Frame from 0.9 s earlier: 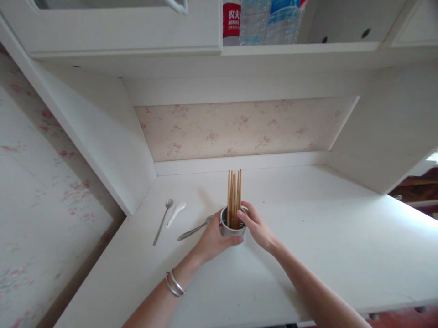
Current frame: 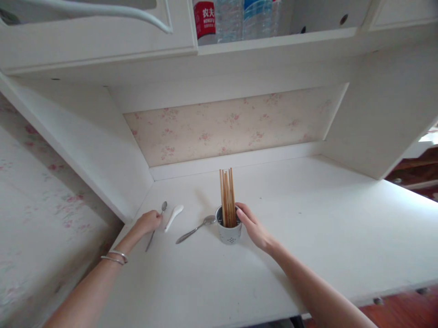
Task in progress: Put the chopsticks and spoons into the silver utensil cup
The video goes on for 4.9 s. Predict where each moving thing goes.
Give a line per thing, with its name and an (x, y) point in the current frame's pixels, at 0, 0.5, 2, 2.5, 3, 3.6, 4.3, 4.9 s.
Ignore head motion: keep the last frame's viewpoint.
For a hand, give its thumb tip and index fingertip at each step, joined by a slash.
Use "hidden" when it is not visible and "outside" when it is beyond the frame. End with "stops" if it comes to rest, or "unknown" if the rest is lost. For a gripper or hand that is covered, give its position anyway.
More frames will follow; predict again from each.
silver utensil cup: (229, 228) (227, 229) hidden hidden (219, 230) (225, 227) stops
thin metal spoon with round bowl: (157, 224) (188, 192) (211, 203) stops
large metal spoon: (196, 230) (196, 230) (187, 237) (180, 237) (211, 215) (238, 200) (238, 204) (238, 204)
left hand: (163, 215)/(160, 222) (188, 185)/(187, 189) unknown
right hand: (239, 211)/(232, 205) (238, 212)/(231, 206) (188, 235)/(190, 230) (189, 228)/(185, 228) (214, 212)/(204, 203) (237, 210)/(231, 203) (229, 236)/(240, 206) (225, 235)/(232, 211)

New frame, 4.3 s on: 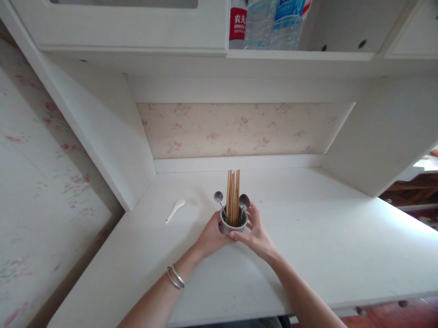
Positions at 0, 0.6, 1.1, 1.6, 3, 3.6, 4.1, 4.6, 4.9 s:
silver utensil cup: (233, 223) (235, 223) (236, 224) (238, 226) (288, 188) (291, 190) (287, 191) stops
bunch of wooden chopsticks: (233, 198) (233, 198) (233, 198) (233, 198) (296, 165) (302, 168) stops
thin metal spoon with round bowl: (220, 200) (220, 200) (220, 200) (220, 200) (283, 167) (289, 169) stops
large metal spoon: (244, 203) (244, 203) (244, 203) (244, 203) (300, 177) stops
white ceramic soup spoon: (177, 208) (179, 205) (196, 194) (230, 199) (288, 179) stops
left hand: (244, 238)/(238, 213) (179, 209)/(179, 206) (198, 194)/(199, 196) (231, 197)/(231, 203) (221, 219)/(216, 224) (223, 222)/(217, 226) (222, 223)/(217, 227) (220, 223)/(220, 225) (217, 229)/(225, 226)
right hand: (233, 232)/(245, 205) (229, 231)/(236, 209) (229, 231)/(236, 208) (230, 231)/(237, 207) (279, 186)/(291, 181) (283, 192)/(294, 185) (284, 196)/(310, 186) (219, 215)/(219, 208) (211, 222)/(208, 217)

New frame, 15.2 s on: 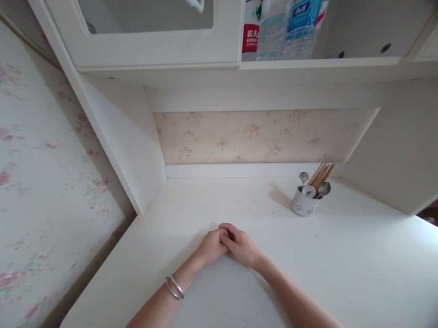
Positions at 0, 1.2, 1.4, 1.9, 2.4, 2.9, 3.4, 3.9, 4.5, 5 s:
silver utensil cup: (305, 202) (305, 202) (305, 202) (305, 202) (305, 202) (305, 202) (305, 202) (285, 201) (237, 224) (227, 213)
bunch of wooden chopsticks: (320, 177) (320, 177) (320, 177) (320, 177) (320, 177) (320, 177) (320, 177) (289, 175) (205, 210) (203, 211)
thin metal spoon with round bowl: (303, 179) (303, 179) (303, 179) (303, 179) (303, 179) (303, 179) (303, 179) (279, 178) (205, 219) (200, 218)
large metal spoon: (323, 190) (323, 190) (323, 190) (323, 190) (323, 190) (323, 190) (323, 190) (298, 185) (217, 206) (208, 203)
white ceramic soup spoon: (309, 191) (309, 191) (309, 191) (309, 191) (309, 191) (309, 191) (309, 191) (288, 188) (219, 212) (197, 207)
left hand: (226, 244)/(232, 244) (226, 244)/(233, 244) (225, 245)/(233, 244) (225, 244)/(232, 244) (225, 245)/(232, 244) (233, 243)/(229, 244) (234, 243)/(229, 245) (229, 213)/(229, 217) (199, 198)/(203, 196) (199, 202)/(203, 202)
right hand: (223, 236)/(218, 228) (224, 236)/(218, 228) (224, 236)/(218, 228) (223, 236)/(218, 228) (224, 236)/(218, 228) (254, 206)/(255, 204) (292, 200)/(329, 204) (277, 201)/(285, 198) (241, 232)/(235, 220) (233, 216)/(231, 215)

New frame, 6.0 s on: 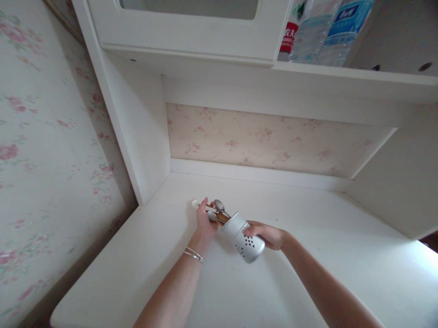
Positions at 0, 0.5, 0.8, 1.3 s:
silver utensil cup: (243, 238) (255, 246) (276, 244) (274, 238)
bunch of wooden chopsticks: (221, 218) (226, 222) (218, 202) hidden
thin metal spoon with round bowl: (213, 218) (223, 216) (221, 198) hidden
large metal spoon: (221, 209) (223, 211) (218, 188) (210, 188)
white ceramic soup spoon: (200, 205) (205, 195) (205, 162) (221, 175)
left hand: (209, 199)/(210, 205) (209, 192)/(209, 199) (206, 164)/(204, 167) (217, 179)/(213, 178)
right hand: (245, 234)/(233, 232) (249, 243)/(235, 237) (266, 251)/(249, 240) (266, 251)/(249, 240)

